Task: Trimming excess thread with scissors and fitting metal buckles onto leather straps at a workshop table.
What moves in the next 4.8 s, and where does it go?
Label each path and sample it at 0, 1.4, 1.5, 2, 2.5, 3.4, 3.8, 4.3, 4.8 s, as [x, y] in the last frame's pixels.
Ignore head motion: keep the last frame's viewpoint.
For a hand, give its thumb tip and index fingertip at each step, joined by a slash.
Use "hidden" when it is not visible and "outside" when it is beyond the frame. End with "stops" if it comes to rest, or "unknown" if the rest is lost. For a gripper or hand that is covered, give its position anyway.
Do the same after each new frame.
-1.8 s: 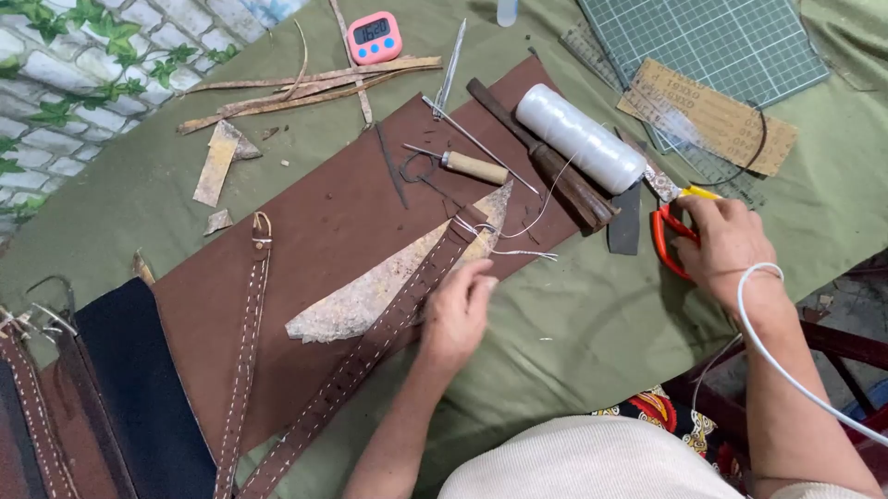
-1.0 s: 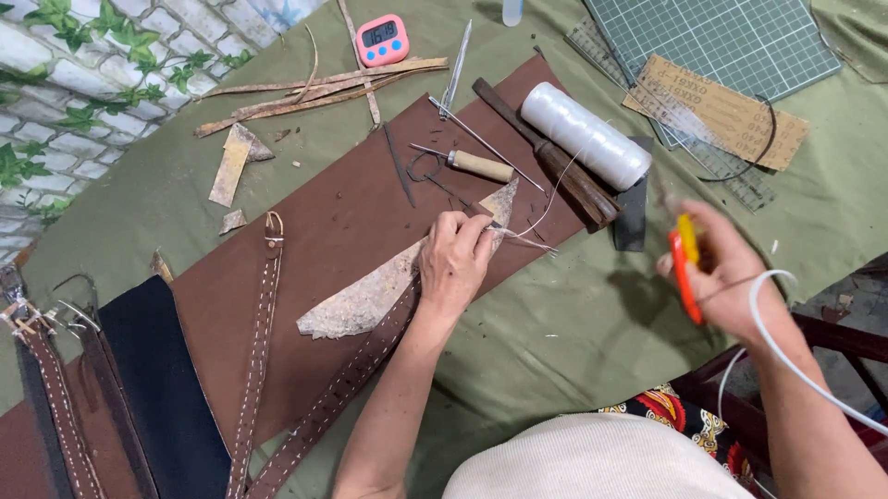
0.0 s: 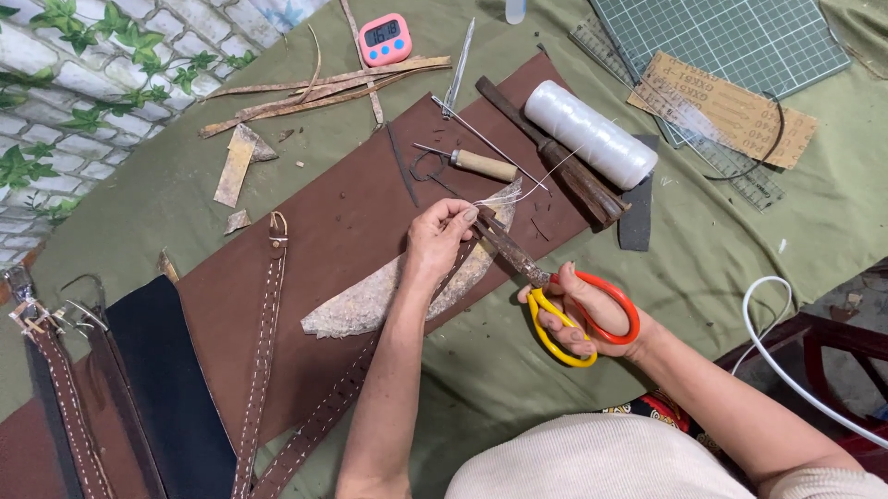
scissors with red and yellow handles: [538, 279] [529, 277] [528, 280] [547, 278] [697, 161] [688, 170] stops
wide brown stitched leather strap with holes: [354, 377] [354, 377] [354, 377] [354, 377] [368, 361] stops
white thread ends: [499, 198] [498, 199] [495, 194] [660, 225] stops
left hand: [472, 212]/[472, 207] [471, 207]/[472, 206] [463, 205]/[463, 203] [686, 315]/[698, 296] [473, 251]/[449, 220] [497, 244]/[463, 215] [497, 244]/[466, 219] [484, 245]/[461, 207] [473, 239]/[470, 212]
right hand: [568, 257]/[552, 302] [544, 248]/[543, 305] [547, 246]/[546, 313] [574, 308]/[561, 259] [691, 202]/[716, 159] [490, 215]/[486, 199] [487, 215]/[485, 201] [484, 226]/[486, 201] [482, 229]/[483, 205]

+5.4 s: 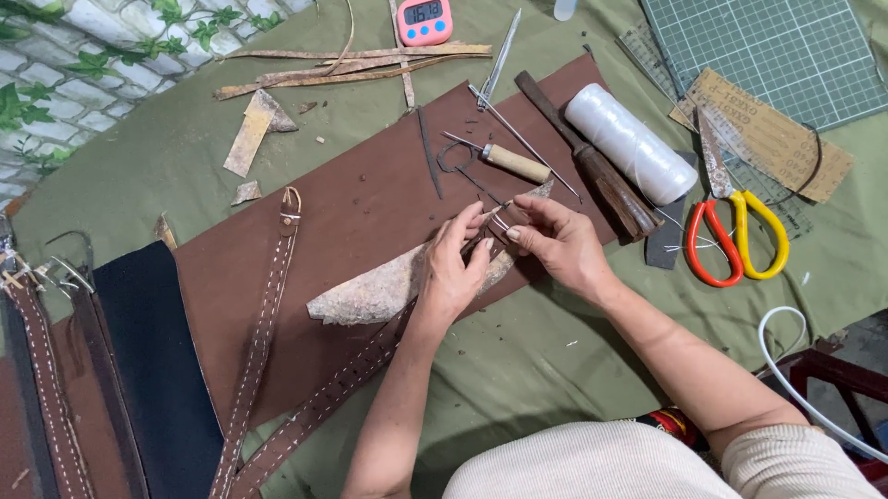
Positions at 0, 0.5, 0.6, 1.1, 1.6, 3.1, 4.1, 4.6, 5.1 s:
wide brown stitched leather strap with holes: [377, 352] [357, 371] stops
left hand: [487, 240]/[479, 203] [409, 366]/[409, 348] [378, 393]/[375, 378] [418, 400]/[418, 385] [440, 393]/[438, 378] [316, 226]/[271, 216] [321, 225]/[281, 210] [245, 146]/[221, 132] [246, 153]/[252, 153]
right hand: [508, 232]/[517, 197] [526, 250]/[528, 234] [500, 283]/[502, 276] [497, 297]/[489, 278] [494, 295]/[506, 294] [495, 284]/[500, 281] stops

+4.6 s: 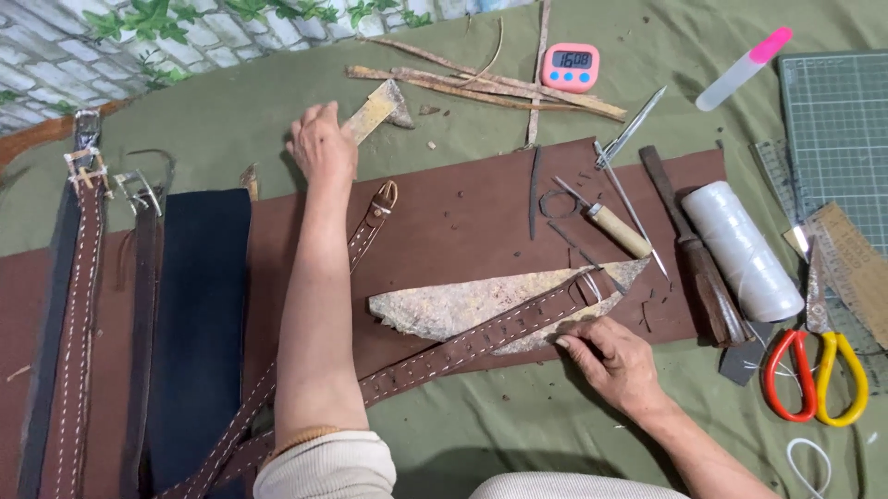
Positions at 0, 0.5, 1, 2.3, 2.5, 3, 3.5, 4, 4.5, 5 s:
short rectangular tan leather scrap: [369, 115] [371, 117] [306, 114] [576, 306] [552, 281] [440, 212] [350, 156] stops
long narrow tan leather strip: [472, 94] [472, 94] [472, 94] [472, 94] [472, 94] [472, 94] [477, 93] [541, 125] [616, 311] [648, 264]
left hand: [350, 124]/[333, 104] [349, 131]/[354, 133] [294, 154]/[289, 151] [539, 310]/[545, 298] [518, 294]/[516, 279] [366, 123]/[366, 114] [510, 112]/[510, 102] [582, 123]/[587, 115] [587, 307]/[602, 294] [454, 223]/[461, 211]
right hand: [563, 342]/[568, 338] [564, 344]/[571, 343] [563, 337]/[569, 337] [586, 308]/[578, 311] [578, 315]/[574, 297] [569, 325]/[562, 323] [577, 331]/[568, 324] [626, 308]/[623, 294] [703, 301]/[677, 291] [761, 268]/[732, 266]

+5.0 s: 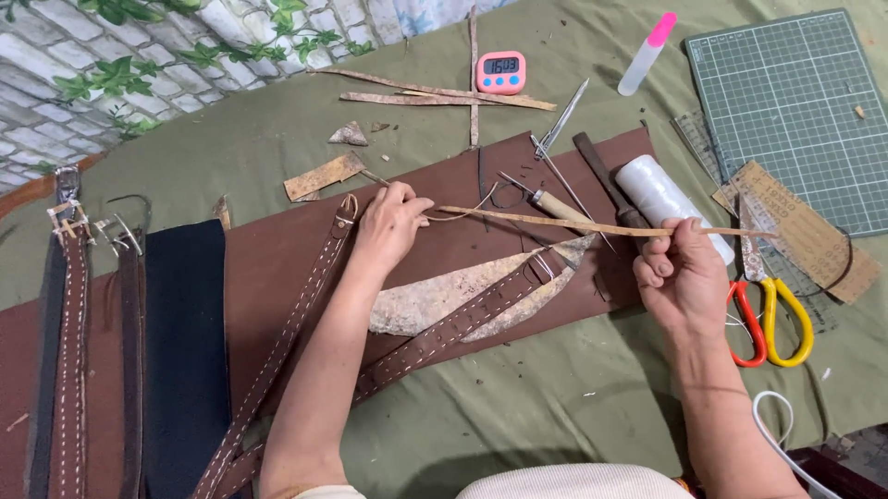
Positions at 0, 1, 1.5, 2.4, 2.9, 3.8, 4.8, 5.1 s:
long narrow tan leather strip: [590, 227] [625, 262] [676, 285] [560, 264] [551, 255] [492, 204] [488, 338] [490, 339]
left hand: [423, 222]/[427, 210] [525, 263]/[534, 251] [540, 352]/[551, 337] [541, 401]/[540, 377] [533, 388]/[541, 373] [513, 353]/[515, 341] [434, 243]/[443, 216] [435, 244]/[440, 210]
right hand: [693, 218]/[667, 221] [707, 225]/[678, 231] [710, 249]/[675, 254] [552, 243]/[562, 256] [543, 221]/[547, 232] [515, 335]/[515, 323] [548, 431]/[542, 429] [548, 426]/[545, 425]

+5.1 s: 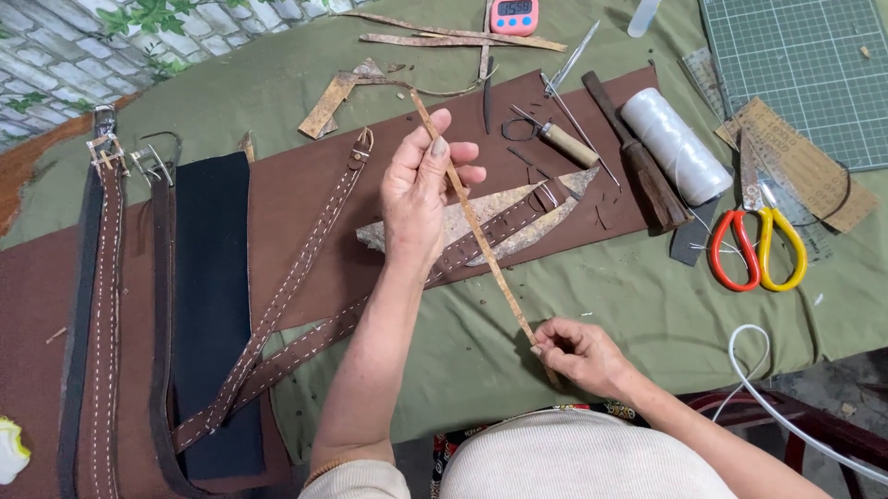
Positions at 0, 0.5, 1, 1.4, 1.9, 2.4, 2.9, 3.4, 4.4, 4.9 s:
long narrow tan leather strip: [486, 247] [523, 285] [543, 287] [527, 282] [506, 289] [502, 297] [487, 266] [532, 174] [472, 238] [468, 240]
left hand: [437, 142]/[443, 114] [540, 214]/[547, 213] [557, 263]/[560, 236] [528, 236]/[532, 226] [528, 226]/[536, 233] [535, 228]/[542, 225] [534, 201]/[541, 188] [529, 177]/[540, 163] [548, 208]/[555, 171] [554, 224]/[551, 169]
right hand: [541, 350]/[537, 349] [593, 223]/[586, 217] [575, 226]/[567, 213] [590, 222]/[587, 197] [616, 190]/[622, 169] [599, 215]/[591, 211] [595, 205]/[595, 207] [578, 191]/[579, 189] [575, 191]/[575, 195] [575, 191]/[575, 196]

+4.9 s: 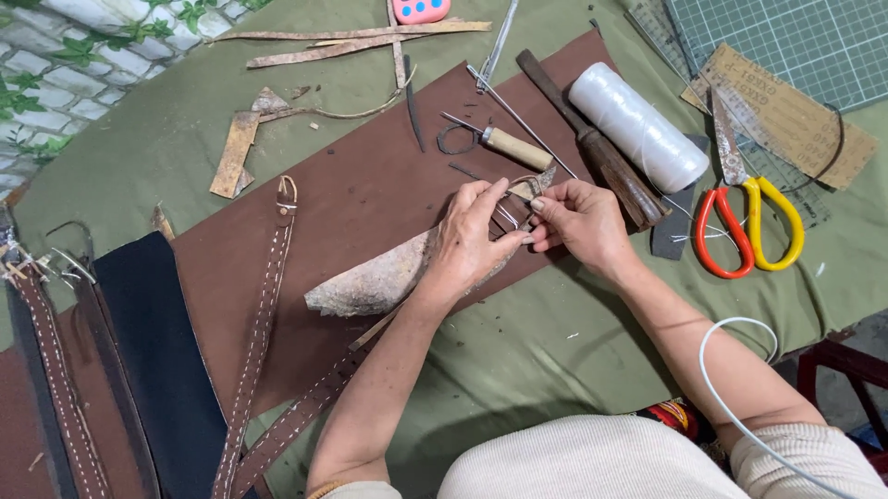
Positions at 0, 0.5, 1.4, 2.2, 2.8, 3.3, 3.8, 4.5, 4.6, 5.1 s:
right hand: [536, 200]/[538, 202] [535, 199]/[539, 201] [535, 198]/[540, 201] [548, 181]/[549, 186] stops

